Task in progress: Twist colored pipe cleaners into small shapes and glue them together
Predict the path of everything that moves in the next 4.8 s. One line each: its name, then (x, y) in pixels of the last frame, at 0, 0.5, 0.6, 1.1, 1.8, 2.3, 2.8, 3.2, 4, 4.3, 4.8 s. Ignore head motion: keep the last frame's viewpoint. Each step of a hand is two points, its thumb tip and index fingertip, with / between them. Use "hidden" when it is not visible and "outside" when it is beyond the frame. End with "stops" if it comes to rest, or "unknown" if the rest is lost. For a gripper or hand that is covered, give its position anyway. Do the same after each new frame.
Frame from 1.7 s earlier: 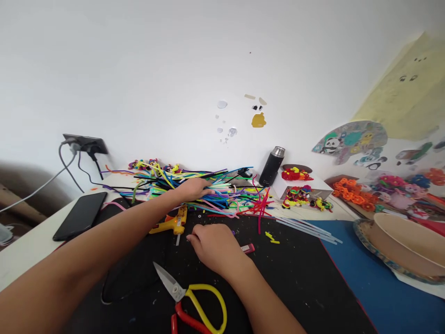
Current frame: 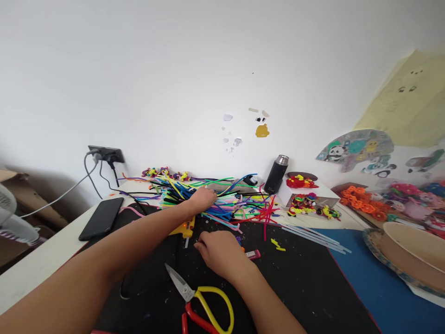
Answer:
green pipe cleaner: hidden hidden hidden hidden hidden (203, 165) (209, 163) (205, 183) hidden hidden hidden
green pipe cleaner: hidden hidden hidden hidden hidden hidden hidden hidden (210, 184) (213, 181) (230, 176)
left hand: (215, 198)/(212, 201) (215, 198)/(212, 202) (216, 196)/(212, 199) (220, 186)/(221, 186) (217, 180)/(216, 180) (202, 166)/(199, 166) (205, 164)/(201, 163) (203, 184)/(201, 184) (209, 188)/(207, 189) (211, 182)/(210, 184) (223, 183)/(218, 189)
right hand: (197, 244)/(203, 245) (196, 245)/(201, 245) (196, 244)/(202, 244) (195, 247)/(201, 246) (195, 250)/(200, 247) (193, 247)/(198, 245) (193, 248)/(199, 245) (193, 247)/(199, 245) (192, 250)/(199, 247) (192, 249)/(198, 246) (203, 226)/(203, 234)

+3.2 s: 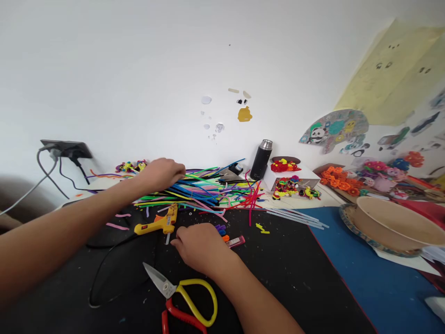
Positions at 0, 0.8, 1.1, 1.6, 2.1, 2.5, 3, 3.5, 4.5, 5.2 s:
green pipe cleaner: hidden (191, 175) (194, 171) (206, 163) (208, 190) (206, 196) (212, 189) (204, 195) (184, 221) (202, 175)
left hand: (182, 174)/(181, 175) (190, 178)/(188, 180) (191, 172)/(191, 175) (198, 171)/(194, 179) (205, 193)/(209, 190) (204, 201)/(211, 194) (195, 178)/(200, 178) (202, 183)/(201, 191) (196, 178)/(200, 186) (173, 154)/(182, 161)
right hand: (172, 242)/(181, 239) (172, 245)/(181, 240) (172, 244)/(179, 240) (180, 220)/(182, 228) (217, 183)/(214, 193) (221, 182)/(218, 189) (220, 183)/(219, 191) (210, 188)/(213, 204) (189, 215)/(197, 229) (226, 182)/(219, 192)

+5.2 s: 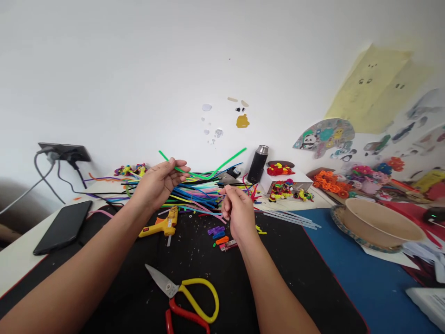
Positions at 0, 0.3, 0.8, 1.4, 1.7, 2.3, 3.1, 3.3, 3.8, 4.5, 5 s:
green pipe cleaner: (204, 178) (206, 165) hidden hidden hidden hidden hidden hidden hidden hidden hidden
blue pipe cleaner: hidden hidden hidden hidden hidden (203, 176) (207, 186) (208, 189) (210, 193) (229, 185) (211, 194)
left hand: (177, 158)/(184, 164) (192, 150)/(196, 155) (218, 182)/(218, 183) (217, 202)/(214, 201) (219, 185)/(217, 188) (226, 143)/(226, 146) (242, 192)/(242, 197) (236, 194)/(242, 194) (198, 215)/(208, 198) (214, 205)/(219, 187) (194, 173)/(200, 185)
right hand: (227, 184)/(220, 194) (200, 202)/(195, 213) (182, 220)/(187, 226) (176, 227)/(183, 228) (177, 228)/(182, 230) (203, 199)/(201, 205) (217, 197)/(214, 207) (217, 196)/(214, 209) (217, 191)/(210, 200) (253, 179)/(236, 189) (228, 183)/(219, 197)

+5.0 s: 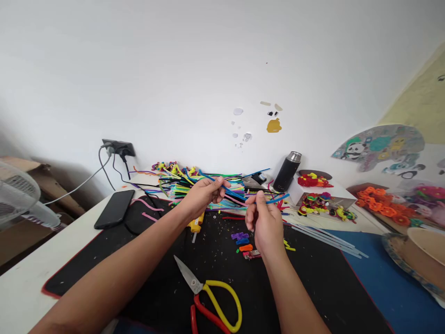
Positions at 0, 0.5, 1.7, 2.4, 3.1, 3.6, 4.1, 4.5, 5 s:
blue pipe cleaner: (241, 199) (241, 203) (217, 223) (202, 229) (216, 247) (206, 244) (232, 258) (232, 265) (244, 261)
left hand: (226, 176)/(229, 188) (225, 184)/(224, 197) (227, 188)/(222, 202) (230, 193)/(220, 208) (237, 203)/(232, 219) (237, 203)/(230, 218) (237, 203)/(232, 220) (233, 202)/(233, 200) (233, 204)/(228, 204)
right hand: (261, 190)/(248, 203) (257, 190)/(248, 197) (219, 210)/(222, 234) (238, 196)/(232, 207) (236, 199)/(235, 205) (237, 199)/(235, 204) (236, 199)/(236, 208) (230, 202)/(232, 210) (229, 202)/(229, 210)

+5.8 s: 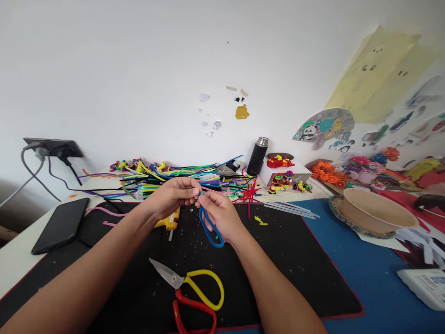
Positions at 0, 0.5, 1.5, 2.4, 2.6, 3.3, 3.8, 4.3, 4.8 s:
blue pipe cleaner: (220, 246) (226, 250) (214, 241) (208, 232) (208, 227) (195, 208) (190, 208) (193, 206) (197, 202)
left hand: (201, 191)/(199, 193) (196, 194)/(200, 192) (200, 186)/(195, 188) (200, 188)/(202, 193) (201, 187)/(198, 193) (192, 176)/(187, 185) (189, 171)/(187, 179) (188, 171)/(186, 181) (185, 168)/(181, 177)
right hand: (199, 194)/(199, 206) (199, 196)/(200, 210) (198, 195)/(199, 209) (196, 198)/(197, 212) (199, 194)/(196, 208) (189, 207)/(187, 211) (186, 210)/(189, 223) (188, 208)/(193, 221) (195, 204)/(190, 214)

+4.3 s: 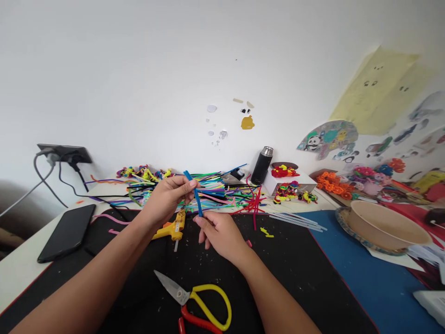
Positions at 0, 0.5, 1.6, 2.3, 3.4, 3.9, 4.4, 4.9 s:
blue pipe cleaner: (202, 217) (205, 213) (204, 212) (210, 209) stops
left hand: (199, 183)/(196, 191) (195, 179)/(190, 187) (188, 174)/(186, 182) (191, 176)/(190, 179) (193, 174)/(191, 179) (192, 174)/(189, 178) (196, 178)/(196, 181) (206, 190)/(205, 194)
right hand: (196, 218)/(201, 232) (203, 215)/(198, 224) (202, 215)/(197, 226) (210, 210)/(203, 222) (215, 203)/(208, 215) (216, 202)/(212, 218) unknown

